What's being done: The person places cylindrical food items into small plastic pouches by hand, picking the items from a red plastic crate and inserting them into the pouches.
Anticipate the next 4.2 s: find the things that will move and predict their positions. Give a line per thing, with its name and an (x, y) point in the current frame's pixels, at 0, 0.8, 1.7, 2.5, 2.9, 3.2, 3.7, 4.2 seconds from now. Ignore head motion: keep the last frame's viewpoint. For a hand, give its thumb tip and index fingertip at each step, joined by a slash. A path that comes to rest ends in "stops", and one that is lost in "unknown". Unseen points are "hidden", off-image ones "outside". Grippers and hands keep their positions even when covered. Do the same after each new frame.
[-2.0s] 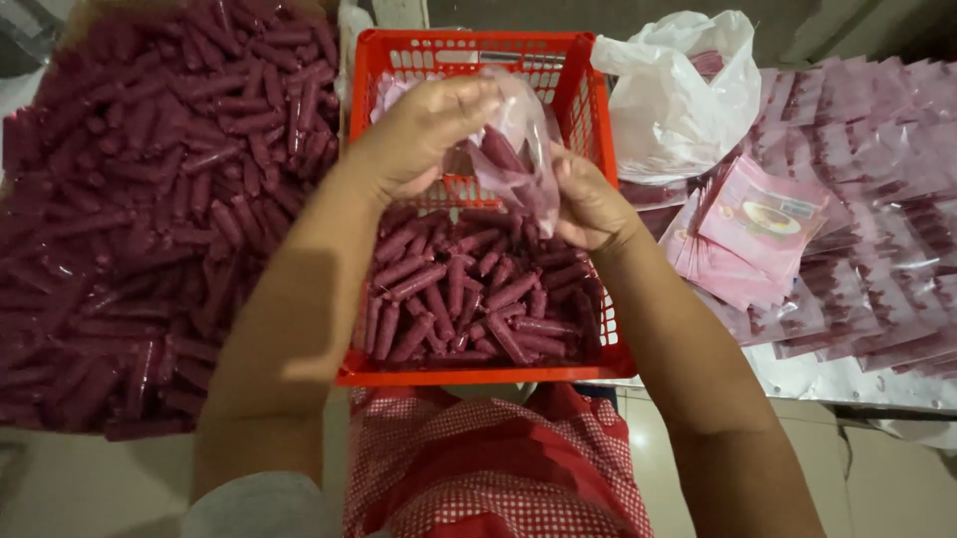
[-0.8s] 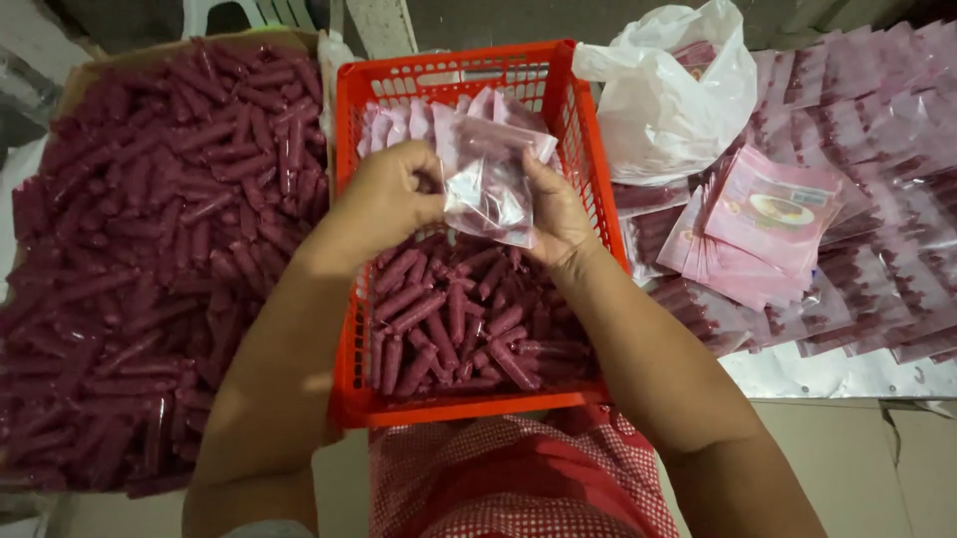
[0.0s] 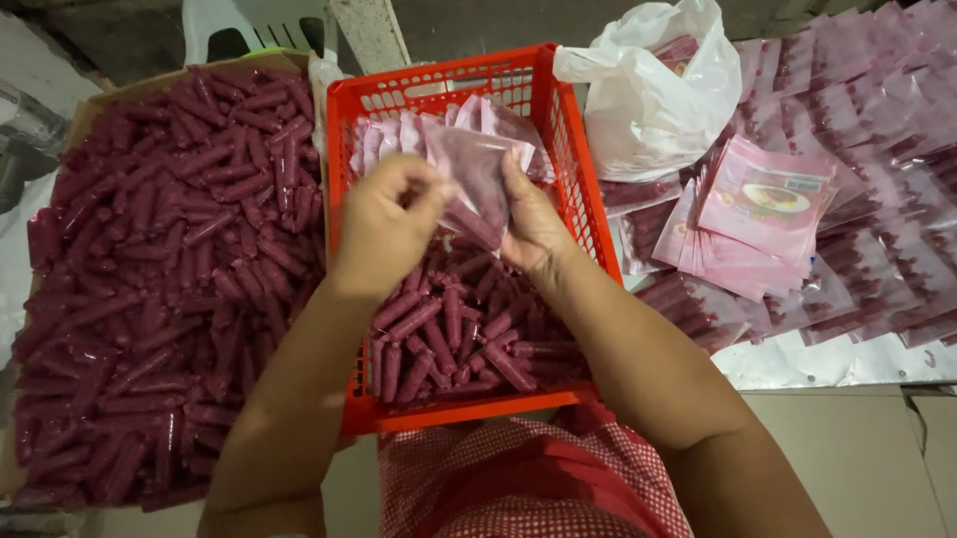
pink and clear plastic pouch: (476, 182) (480, 186) (434, 160) (371, 155) stops
pink and clear plastic pouch: (769, 197) (769, 197) (769, 197) (769, 197) (772, 190) (771, 183) (683, 198) (500, 210)
left hand: (453, 195)/(446, 186) (434, 199)/(388, 140) (419, 111)/(421, 95) (454, 159)/(459, 138) (473, 218)/(483, 199) (487, 227)/(495, 205) (530, 222)/(540, 190) (493, 197)/(487, 203)
right hand: (508, 139)/(466, 154) (491, 157)/(470, 155) (440, 291)/(444, 284) (613, 193)/(591, 169) (729, 237)/(728, 228) (756, 219)/(752, 216) (725, 131)/(709, 142) (501, 178)/(516, 183)

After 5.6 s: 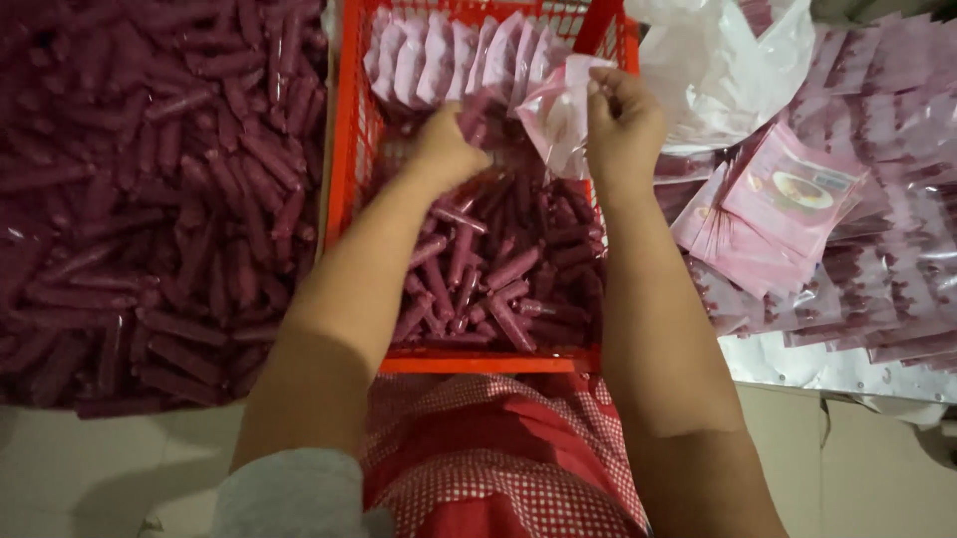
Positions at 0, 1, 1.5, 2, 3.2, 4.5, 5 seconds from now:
pink and clear plastic pouch: (562, 120) (528, 116) (516, 110) (520, 143) (499, 105) (540, 62) (532, 76)
handful of purple sausages: (473, 117) (506, 138) (484, 131) (497, 132) (489, 131) (532, 72) (524, 82)
left hand: (489, 160)/(481, 124) (516, 198)/(521, 136) (504, 168)/(502, 146) (497, 153)/(495, 117) (500, 66)/(528, 44) (505, 71)/(501, 59) outside
right hand: (594, 87)/(588, 73) (547, 100)/(540, 98) (510, 118)/(502, 110) (529, 98)/(523, 101) (508, 124)/(486, 117) (525, 101)/(529, 62) (562, 64)/(537, 56)

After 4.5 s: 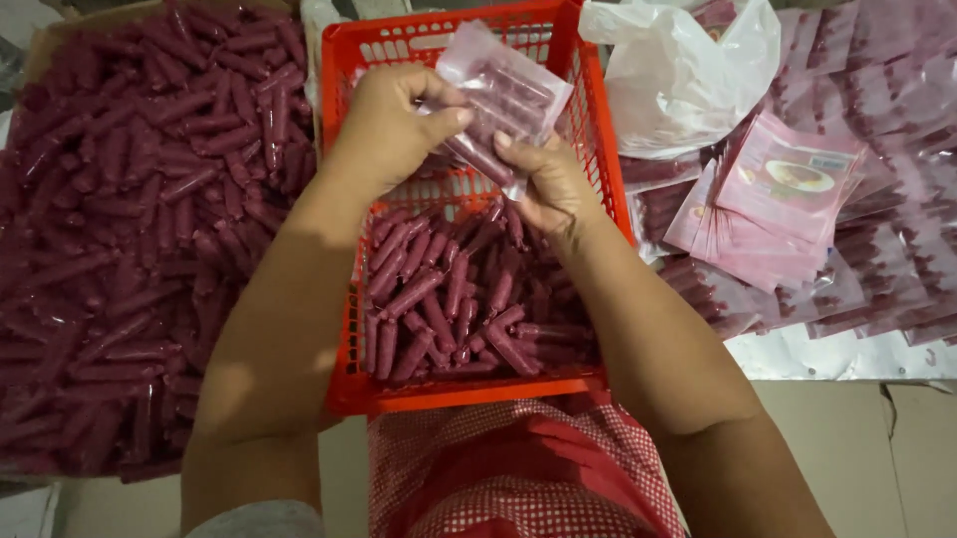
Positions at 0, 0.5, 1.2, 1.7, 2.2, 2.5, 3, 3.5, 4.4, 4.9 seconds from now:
pink and clear plastic pouch: (501, 108) (499, 119) (377, 94) (367, 101) stops
pink and clear plastic pouch: (790, 175) (790, 175) (790, 175) (793, 174) (798, 179) (809, 190) (522, 139) (497, 150) (559, 135) (553, 139)
pink and clear plastic pouch: hidden hidden hidden hidden hidden hidden (523, 212) (440, 227) (432, 196) (375, 186)
handful of purple sausages: (496, 117) (494, 124) (380, 99) (370, 103) stops
left hand: (468, 122)/(462, 113) (484, 58)/(442, 48) (328, 54)/(339, 39) (449, 157)/(453, 131) (489, 189)/(495, 168) (477, 196)/(487, 174) (548, 163)/(526, 145) (453, 136)/(471, 142) (397, 166)/(419, 145) (491, 256)/(490, 237)
right hand: (493, 145)/(493, 107) (522, 106)/(503, 99) (554, 96)/(540, 83) (755, 214)/(748, 199) (756, 208)/(774, 209) (830, 184)/(827, 191) (519, 112)/(537, 124) (547, 140)/(519, 98) (603, 99)/(595, 84) (593, 105)/(584, 91)

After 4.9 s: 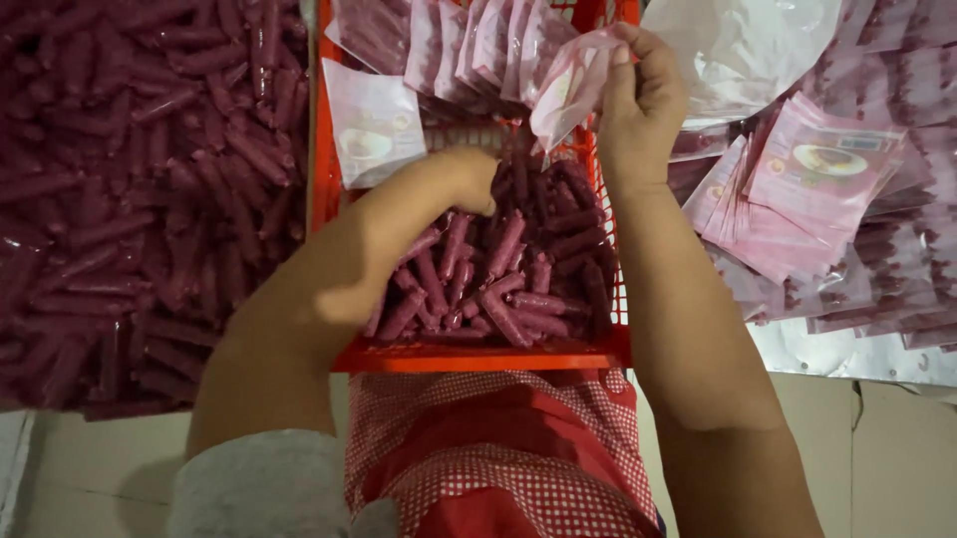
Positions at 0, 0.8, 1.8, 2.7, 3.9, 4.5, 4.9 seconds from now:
pink and clear plastic pouch: (573, 87) (574, 83) (564, 93) (522, 156) (507, 155) (510, 144) (512, 153)
handful of purple sausages: hidden hidden hidden (464, 172) (468, 163) (468, 157) (489, 133)
left hand: (489, 214)/(490, 194) (533, 176)/(519, 162) (532, 141)/(520, 144) (483, 155)/(506, 125) (503, 157)/(503, 122) (491, 172)/(488, 109) (484, 171)/(494, 116)
right hand: (622, 51)/(615, 34) (624, 48)/(615, 29) (604, 54)/(604, 25) (522, 113)/(513, 92) (515, 110)/(508, 103) (523, 100)/(513, 95) (516, 100)/(507, 96)

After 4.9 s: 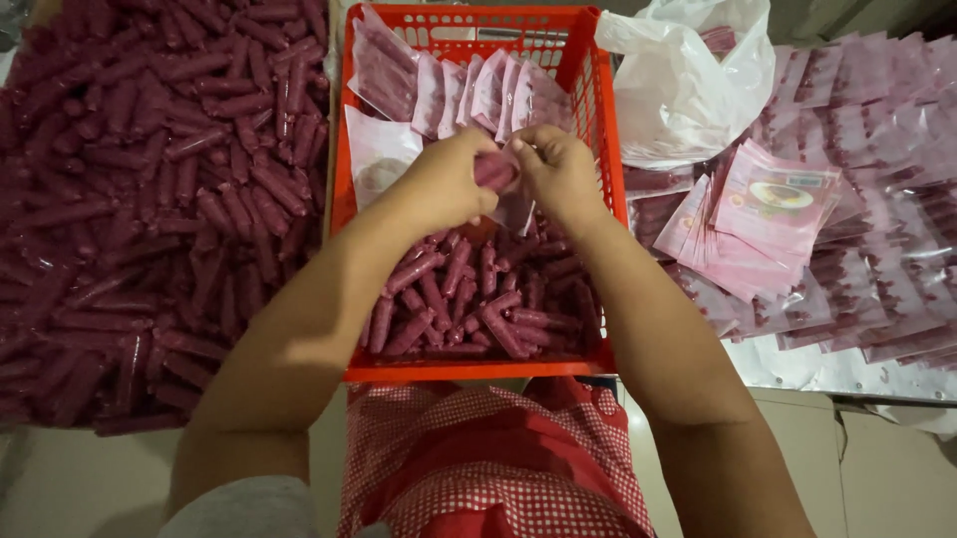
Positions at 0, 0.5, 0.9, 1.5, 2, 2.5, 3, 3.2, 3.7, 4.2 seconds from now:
pink and clear plastic pouch: (514, 187) (515, 171) (498, 172) (486, 142) (493, 146) (481, 148) (487, 160) (489, 152) (483, 155) (492, 157)
handful of purple sausages: (493, 170) (496, 149) (493, 176) (481, 158) (487, 155) (460, 167) (464, 170) (463, 177) (461, 169) (453, 147)
left hand: (489, 202)/(497, 156) (497, 168)/(500, 140) (486, 177)/(503, 170) (487, 154)/(478, 106) (486, 220)/(479, 146) (446, 191)/(456, 133) (452, 211)/(473, 136) (456, 230)/(466, 162) (470, 204)/(449, 141) (460, 194)/(461, 124)
right hand: (516, 143)/(508, 140) (515, 129)/(501, 125) (498, 139)/(482, 132) (512, 113)/(489, 140) (536, 100)/(503, 132) (516, 128)/(501, 129) (509, 151)/(494, 156) (529, 114)/(484, 136) (514, 127)/(477, 151) (507, 144)/(480, 151)

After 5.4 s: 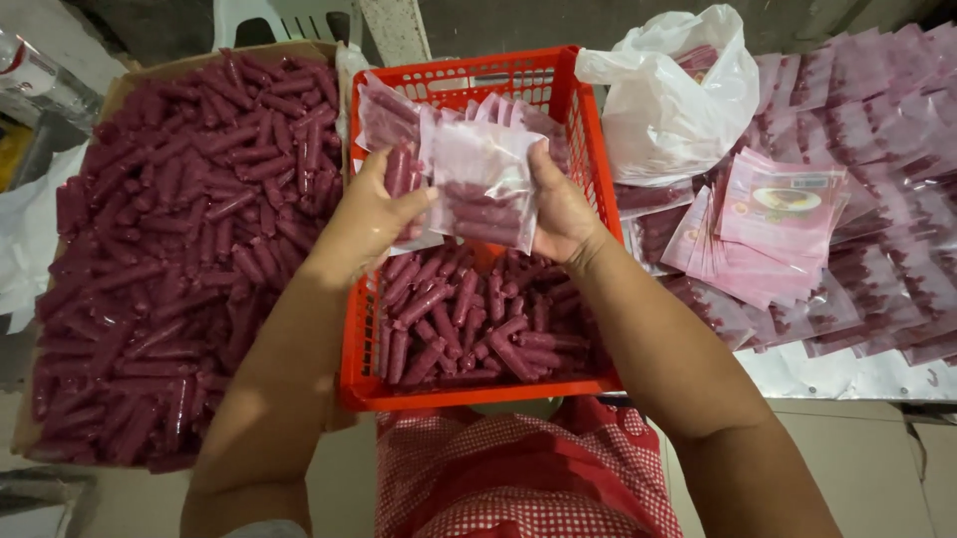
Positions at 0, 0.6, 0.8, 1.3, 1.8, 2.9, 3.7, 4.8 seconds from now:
pink and clear plastic pouch: (486, 184) (494, 175) (495, 184) (503, 177) (484, 182) (401, 116) (398, 129) (398, 129)
pink and clear plastic pouch: (416, 236) (416, 236) (416, 236) (416, 236) (416, 236) (416, 236) (401, 234) (519, 193)
handful of purple sausages: (456, 200) (467, 193) (473, 190) (504, 189) (483, 194) (407, 123) (400, 133) (400, 133)
left hand: (439, 190)/(415, 165) (424, 188)/(413, 152) (438, 173)/(429, 142) (448, 132)/(431, 99) (465, 139)/(459, 165) (401, 143)/(395, 134) (417, 161)/(414, 171) (461, 231)/(446, 192)
right hand: (542, 133)/(463, 167) (555, 128)/(477, 149) (545, 129)/(470, 155) (535, 158)/(486, 148) (512, 162)/(475, 148) (531, 156)/(531, 153) (487, 180)/(476, 195) (545, 163)/(552, 140)

